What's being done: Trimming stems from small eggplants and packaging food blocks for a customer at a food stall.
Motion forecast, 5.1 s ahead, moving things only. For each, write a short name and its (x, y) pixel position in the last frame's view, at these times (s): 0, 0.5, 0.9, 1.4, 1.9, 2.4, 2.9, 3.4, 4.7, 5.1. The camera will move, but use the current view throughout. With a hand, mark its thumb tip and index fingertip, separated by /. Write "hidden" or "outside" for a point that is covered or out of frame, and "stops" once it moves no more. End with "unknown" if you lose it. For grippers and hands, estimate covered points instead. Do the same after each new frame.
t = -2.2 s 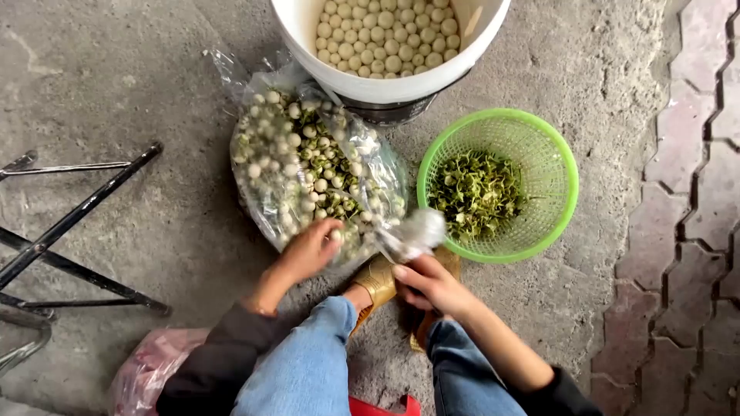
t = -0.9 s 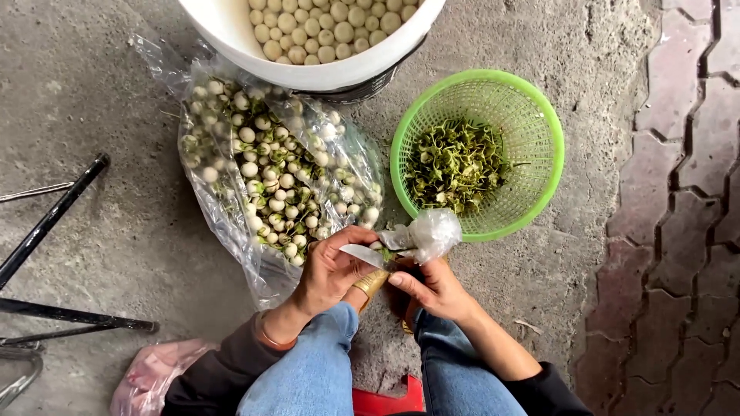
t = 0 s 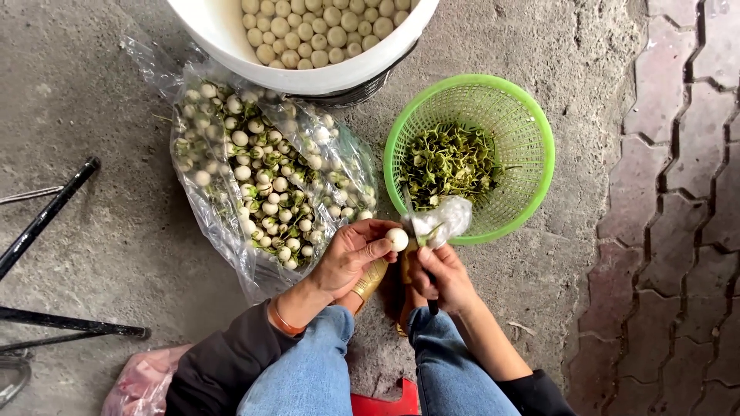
black-handled knife: (421, 248) (461, 222) (393, 276) (367, 263) (359, 256) (416, 197) hidden hidden (399, 262) (410, 260)
left hand: (390, 242)/(398, 224) (329, 193)/(280, 127) (322, 246)/(322, 246) (325, 260)/(323, 269) (330, 269)/(323, 282) (334, 301)/(329, 301) (270, 298)/(217, 243) (306, 296)/(323, 286) (387, 246)/(389, 227) (402, 257)/(401, 241)
right hand: (424, 249)/(410, 236) (457, 224)/(447, 240) (395, 288)/(402, 282) (367, 269)/(375, 268) (383, 280)/(390, 275) (405, 210)/(414, 210) (343, 197)/(354, 207) (397, 210)/(402, 216) (398, 275)/(405, 301) (411, 263)/(403, 262)

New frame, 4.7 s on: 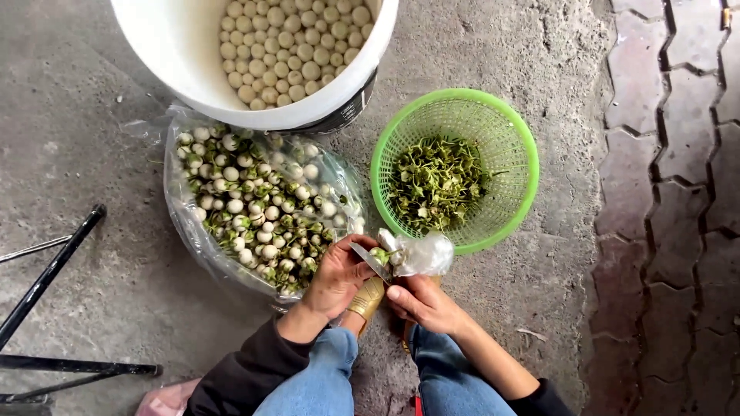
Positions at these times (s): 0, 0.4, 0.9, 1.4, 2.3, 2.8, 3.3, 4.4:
black-handled knife: (388, 278) (402, 275) (426, 272) (425, 274) (416, 264) (418, 255) (394, 279) (429, 258)
small white eggplant: (378, 257) (391, 261) (408, 236) (406, 236) hidden hidden hidden hidden
small white eggplant: hidden hidden hidden hidden hidden (278, 225) (382, 258) hidden
left hand: (375, 264)/(376, 244) (391, 273)/(389, 257) (415, 252)/(406, 228) (397, 239)/(403, 227) (354, 242)/(347, 246) (281, 235)/(273, 218) (377, 274)/(382, 248) (311, 201)/(301, 188)
right hand: (388, 291)/(398, 317) (402, 278)/(395, 278) (422, 265)/(426, 294) (418, 265)/(425, 297) (406, 271)/(416, 282) (414, 254)/(415, 282) (398, 290)/(385, 274) (434, 233)/(435, 265)

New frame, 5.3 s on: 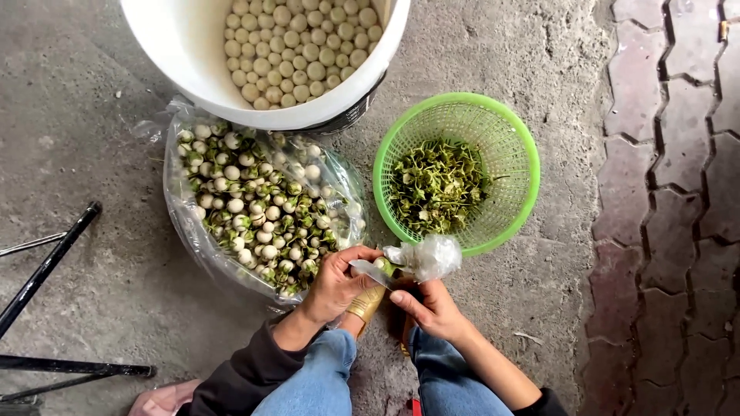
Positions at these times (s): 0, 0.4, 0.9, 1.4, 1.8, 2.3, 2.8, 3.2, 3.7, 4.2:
black-handled knife: (391, 288) (420, 284) (447, 267) (452, 259) (426, 282) (451, 255) (430, 259) (409, 281) (396, 292) (425, 287)
handful of small white eggplants: (382, 266) (392, 265) (396, 243) (400, 251) (394, 254) hidden hidden hidden hidden hidden
handful of small white eggplants: hidden hidden hidden hidden hidden hidden hidden (315, 247) (375, 270) (387, 279)
left hand: (378, 282)/(383, 257) (407, 268)/(406, 255) (412, 250)/(408, 231) (411, 255)/(412, 236) (393, 247)/(403, 236) (350, 227)/(341, 232) (308, 178)/(303, 163) (316, 244)/(325, 219) (377, 282)/(383, 255) (389, 283)/(399, 264)
right hand: (393, 296)/(384, 274) (421, 280)/(411, 257) (450, 248)/(444, 257) (459, 235)/(452, 252) (423, 274)/(420, 292) (459, 233)/(457, 271) (434, 246)/(418, 234) (405, 277)/(411, 297) (398, 301)/(404, 317) (430, 285)/(412, 278)

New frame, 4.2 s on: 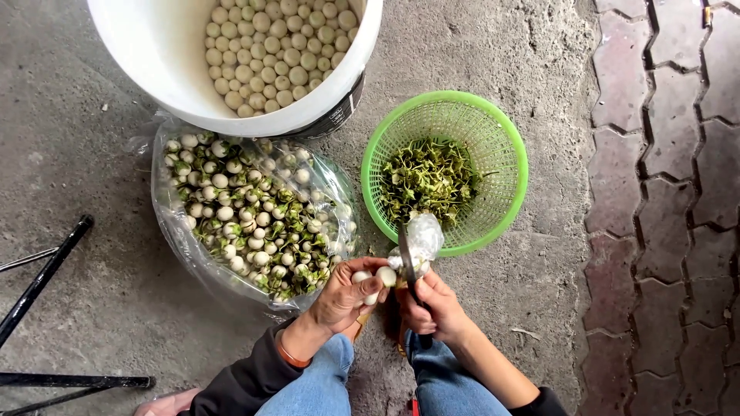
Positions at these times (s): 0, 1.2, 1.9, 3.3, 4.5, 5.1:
black-handled knife: (414, 288) (407, 269) (396, 297) (439, 264) (432, 273) (409, 304)
handful of small white eggplants: hidden hidden (373, 279) (243, 122) hidden hidden
small white eggplant: hidden hidden hidden hidden (272, 202) (386, 260)
left hand: (377, 285)/(387, 265) (287, 215)/(278, 201) (387, 287)/(398, 269) (268, 116)/(231, 86) (280, 208)/(274, 189) (384, 264)/(386, 248)
right hand: (418, 286)/(400, 279) (403, 251)/(399, 249) (399, 305)/(397, 315) (438, 250)/(439, 266) (431, 250)/(432, 260) (406, 303)/(414, 332)

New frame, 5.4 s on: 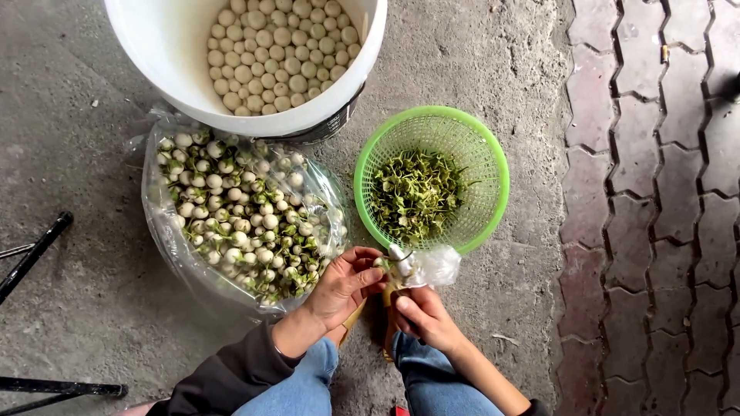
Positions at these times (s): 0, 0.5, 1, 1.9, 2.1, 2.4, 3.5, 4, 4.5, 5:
black-handled knife: (401, 300) (405, 293) (412, 285) (368, 305) (370, 307) (390, 307) (404, 269) (363, 306) (388, 302) (384, 315)
small white eggplant: hidden hidden hidden (352, 280) (357, 284) (367, 291) hidden hidden hidden hidden
handful of small white eggplants: hidden hidden hidden hidden hidden hidden (255, 218) (339, 283) (364, 294) (362, 304)
left hand: (377, 273)/(380, 256) (384, 282)/(387, 267) (378, 281)/(381, 261) (354, 292)/(358, 267) (356, 298)/(366, 275) (371, 305)/(383, 286) (271, 216)/(258, 207) (344, 296)/(358, 285) (369, 305)/(382, 295) (364, 314)/(346, 305)
right hand: (398, 299)/(404, 324) (404, 288)/(396, 273) (414, 279)/(397, 268) (369, 312)/(380, 331) (374, 314)/(363, 287) (390, 310)/(380, 290) (408, 260)/(410, 275) (368, 314)/(359, 301) (396, 303)/(380, 297) (394, 325)/(384, 325)

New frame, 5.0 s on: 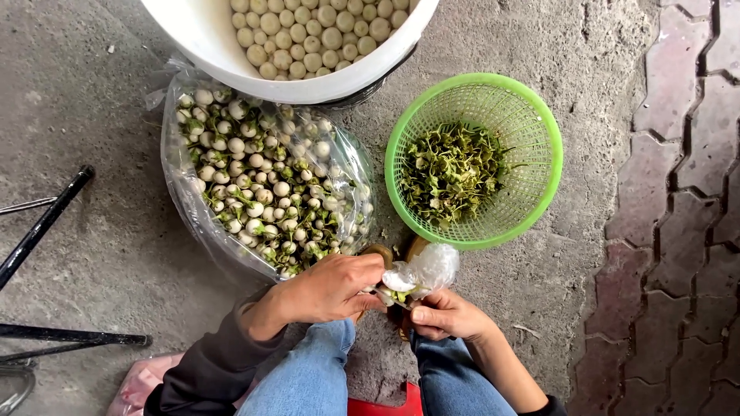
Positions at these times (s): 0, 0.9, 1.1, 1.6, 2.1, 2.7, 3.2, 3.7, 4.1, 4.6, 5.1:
black-handled knife: (405, 304) (461, 245) (446, 249) (400, 277) (398, 283) (416, 288) (449, 254) (439, 253) (445, 257) (428, 282) (415, 264)
handful of small white eggplants: hidden hidden (249, 209) (346, 240) (388, 261) (394, 262) outside hidden hidden hidden hidden
small white eggplant: hidden hidden hidden hidden hidden hidden hidden hidden (264, 199) (403, 230) (406, 252)
left hand: (387, 309)/(367, 293) (259, 197)/(254, 206) (260, 211)/(250, 192) (339, 246)/(356, 226) (385, 275)/(396, 250) (389, 263)/(399, 245) (281, 85)/outside (300, 227)/(290, 207) (272, 210)/(265, 192) (401, 237)/(405, 221) (409, 269)/(413, 248)
right hand: (415, 316)/(404, 313) (464, 238)/(462, 259) (446, 242)/(446, 261) (399, 280)/(391, 282) (402, 295)/(403, 304) (414, 287)/(418, 310) (456, 237)/(449, 268) (445, 235)/(424, 216) (452, 236)/(436, 208) (425, 278)/(422, 305) (419, 280)/(410, 265)

